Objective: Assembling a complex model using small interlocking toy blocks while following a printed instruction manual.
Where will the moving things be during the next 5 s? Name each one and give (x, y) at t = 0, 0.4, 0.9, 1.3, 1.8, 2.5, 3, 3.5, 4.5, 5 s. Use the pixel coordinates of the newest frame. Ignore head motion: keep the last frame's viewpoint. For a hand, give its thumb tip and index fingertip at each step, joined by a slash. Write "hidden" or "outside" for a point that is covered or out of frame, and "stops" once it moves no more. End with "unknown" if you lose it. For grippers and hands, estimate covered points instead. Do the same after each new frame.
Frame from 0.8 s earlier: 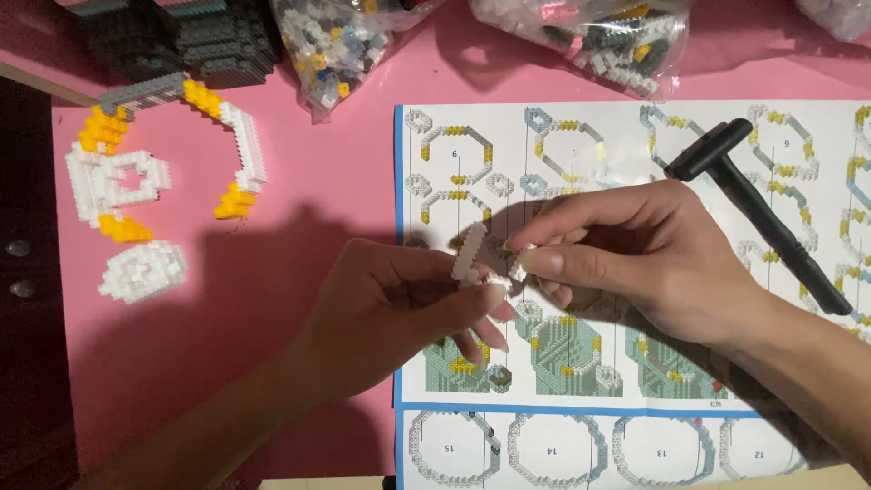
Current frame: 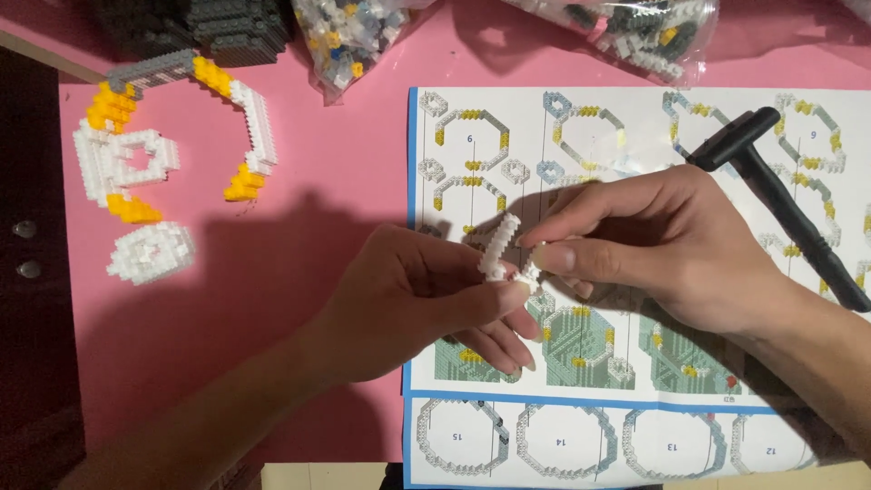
curved white block assembly: (499, 259) (494, 253) (494, 254) (494, 252) (493, 253) (491, 257) (491, 261) (503, 282) (504, 265) (501, 263)
small white block piece: (532, 265) (539, 262) (536, 265) (536, 263) (531, 265) (529, 271) (528, 275) (531, 280) (536, 291) (537, 289)
left hand: (524, 295)/(533, 320) (520, 288)/(530, 317) (518, 288)/(528, 317) (517, 290)/(527, 319) (514, 289)/(527, 320) (511, 289)/(523, 319) (521, 292)/(529, 303) (516, 312)/(503, 343) (514, 292)/(535, 312) (512, 290)/(535, 320)
right hand: (549, 261)/(524, 242) (555, 257)/(533, 245) (555, 257)/(528, 243) (553, 253)/(528, 243) (545, 261)/(523, 248) (541, 269)/(522, 258) (541, 270)/(521, 263) (545, 291)/(524, 265) (540, 281)/(536, 292) (543, 278)/(534, 288)

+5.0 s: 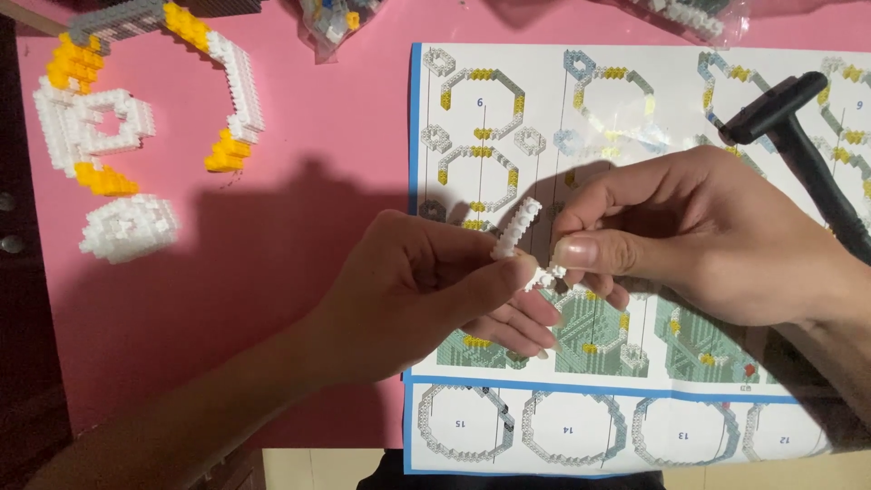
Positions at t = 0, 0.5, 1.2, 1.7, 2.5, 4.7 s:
curved white block assembly: (517, 242) (516, 243) (516, 243) (514, 241) (528, 271) (486, 240)
black toy hammer: (815, 166) (815, 166) (815, 166) (815, 166) (815, 166) (818, 140)
left hand: (532, 273)/(554, 306) (531, 274)/(549, 306) (531, 272)/(552, 304) (532, 270)/(551, 291) (539, 298)/(541, 197) (527, 277)/(497, 222)
right hand: (564, 260)/(552, 270) (559, 260)/(550, 274) (557, 263)/(555, 274) (550, 255)/(552, 266) (557, 278)/(558, 254) (842, 221)/(854, 266)

